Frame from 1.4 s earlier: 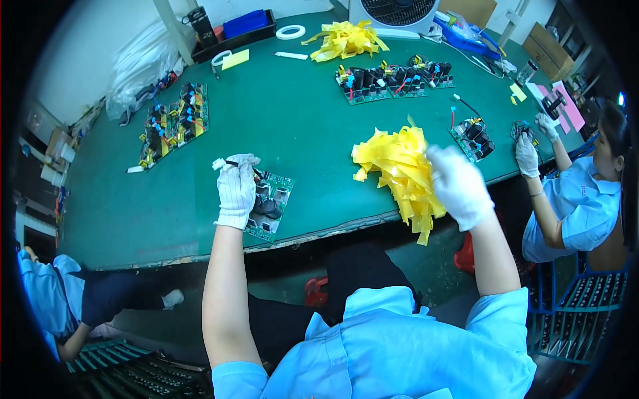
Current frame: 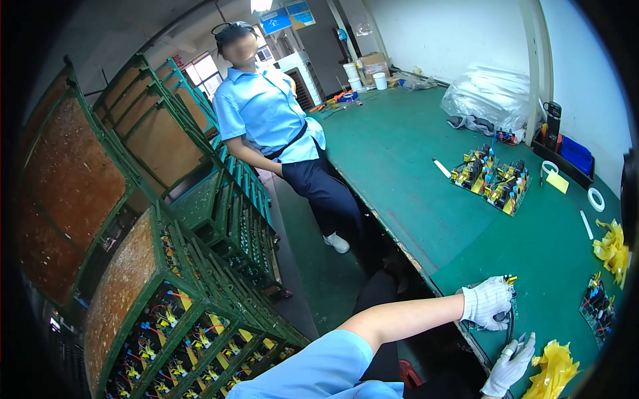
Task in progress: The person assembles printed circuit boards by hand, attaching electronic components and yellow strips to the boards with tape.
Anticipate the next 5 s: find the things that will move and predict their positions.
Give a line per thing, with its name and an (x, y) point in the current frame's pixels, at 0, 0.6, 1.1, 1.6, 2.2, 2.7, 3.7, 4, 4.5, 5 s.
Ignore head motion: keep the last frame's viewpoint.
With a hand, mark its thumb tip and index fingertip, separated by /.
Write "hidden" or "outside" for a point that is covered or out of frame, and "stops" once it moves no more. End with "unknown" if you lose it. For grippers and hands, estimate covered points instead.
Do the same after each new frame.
small green circuit board with black cable: (502, 315) (495, 300) (491, 307) (482, 298) stops
small metal blade: hidden hidden (523, 342) (490, 323) (489, 307) (489, 309) (488, 308) (488, 309) (489, 309) hidden
left hand: (500, 328)/(494, 312) (493, 257)/(505, 277) (493, 268)/(505, 285) unknown
right hand: (518, 344)/(535, 333) (524, 348)/(541, 338) (519, 353)/(533, 341) (487, 331)/(496, 323) (489, 318)/(492, 314) (487, 321)/(492, 317) (488, 320)/(497, 302) (492, 316)/(497, 302) (491, 319)/(498, 303) (504, 315)/(509, 301)

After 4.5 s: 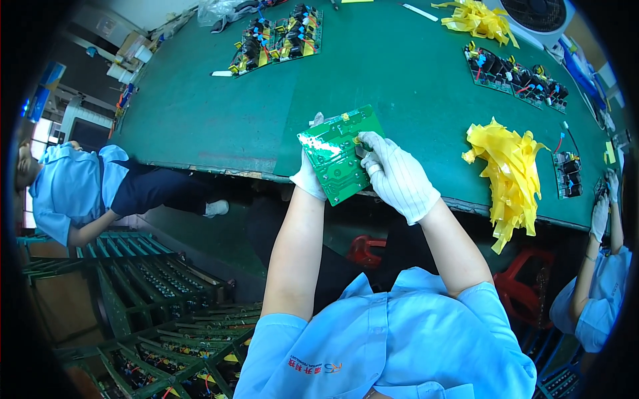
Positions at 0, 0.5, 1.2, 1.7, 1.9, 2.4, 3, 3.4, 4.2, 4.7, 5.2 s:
small green circuit board with black cable: (342, 154) (343, 152) (332, 149) (361, 150) (360, 146) (362, 148) (361, 150) (360, 149) (344, 156) (347, 153) (357, 153)
small metal blade: (360, 152) hidden hidden hidden hidden hidden hidden hidden hidden (357, 126) hidden
left hand: (312, 117)/(344, 119) (316, 116)/(346, 119) (307, 111)/(338, 112) (330, 114)/(359, 121) (328, 108)/(358, 115) (330, 111)/(362, 118) (331, 111)/(360, 119) (331, 111)/(360, 118) (317, 115)/(350, 114) (321, 114)/(356, 116) (334, 113)/(352, 124)
right hand: (373, 158)/(365, 139) (383, 144)/(376, 127) (421, 186)/(419, 175) (407, 157)/(418, 138) (406, 152)/(417, 134) (407, 157)/(418, 137) (405, 156)/(414, 138) (405, 155)/(415, 136) (384, 146)/(383, 123) (366, 138)/(364, 125) (374, 136)/(368, 125)

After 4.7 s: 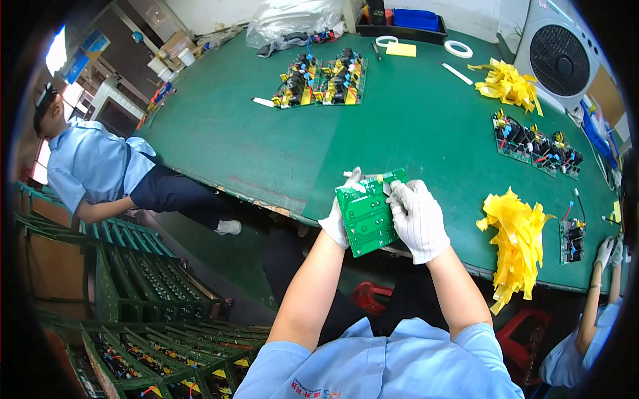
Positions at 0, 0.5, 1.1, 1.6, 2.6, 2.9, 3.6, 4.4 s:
left hand: (355, 169)/(386, 177) (367, 170)/(382, 184) (368, 168)/(384, 182) (368, 167)/(384, 182) (366, 166)/(382, 182) (370, 170)/(387, 186) (358, 172)/(386, 184) (353, 170)/(384, 180)
right hand: (393, 201)/(393, 188) (401, 198)/(397, 187) (406, 193)/(401, 179) (406, 193)/(401, 179) (406, 192)/(401, 177) (414, 197)/(412, 183) (396, 205)/(396, 193) (396, 197)/(384, 175)

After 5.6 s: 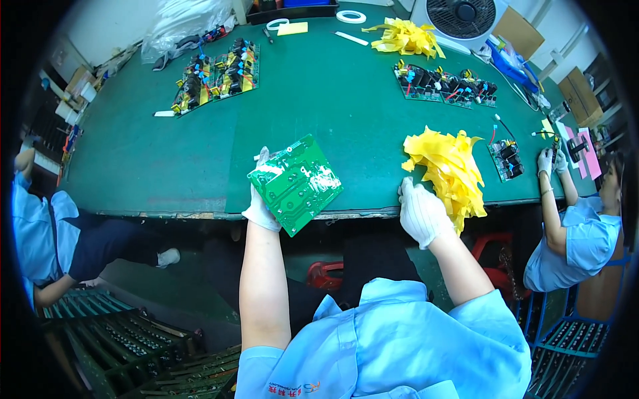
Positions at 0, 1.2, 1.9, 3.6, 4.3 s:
small green circuit board with black cable: (296, 184) (318, 176) (313, 179) hidden hidden
left hand: (262, 152)/(289, 150) (257, 122)/(262, 119) (274, 148)/(271, 158) (268, 167)/(263, 163) (284, 162)/(273, 153)
right hand: (408, 198)/(405, 184) (378, 206)/(376, 192) (344, 174)/(342, 162) unknown

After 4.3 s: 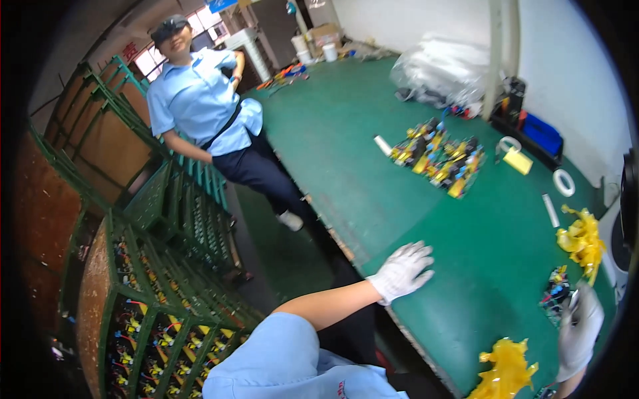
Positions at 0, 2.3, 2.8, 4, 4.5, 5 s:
long circuit board with yellow tape: (457, 167) (429, 222) (403, 267) (407, 278) stops
small metal blade: hidden (478, 250) (462, 280) (449, 300) stops
left hand: (428, 274)/(428, 260) (418, 218)/(430, 203) (404, 253)/(409, 245) (416, 277)/(439, 271) (430, 282)/(433, 271) (447, 275)/(443, 268)
right hand: (572, 305)/(579, 286) (481, 257)/(483, 263) (459, 285)/(464, 285) (448, 302)/(454, 297) stops

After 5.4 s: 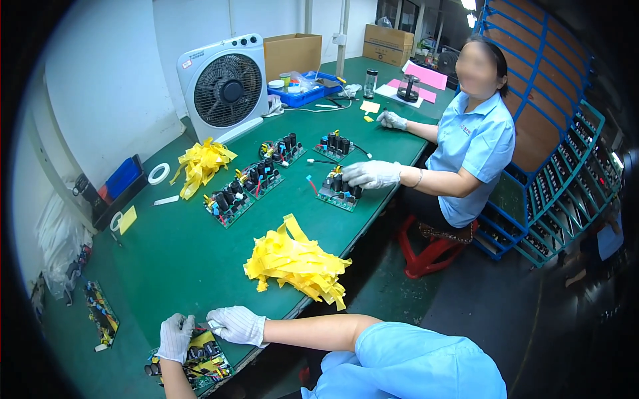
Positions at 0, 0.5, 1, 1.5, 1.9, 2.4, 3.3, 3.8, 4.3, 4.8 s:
left hand: (191, 317)/(186, 327) (200, 323)/(198, 316) (205, 309)/(201, 327) (199, 306)/(199, 323) (196, 307)/(195, 324) (201, 305)/(198, 314) (196, 310)/(190, 327) (197, 307)/(201, 320) (197, 302)/(196, 317) (192, 300)/(190, 312)
right hand: (214, 326)/(213, 320) (219, 322)/(218, 321) (217, 314)/(217, 297) (215, 313)/(213, 302) (215, 311)/(211, 299) (233, 318)/(228, 312) (234, 339)/(233, 336) (238, 336)/(231, 333) (225, 334)/(226, 330) (227, 328)/(209, 322)

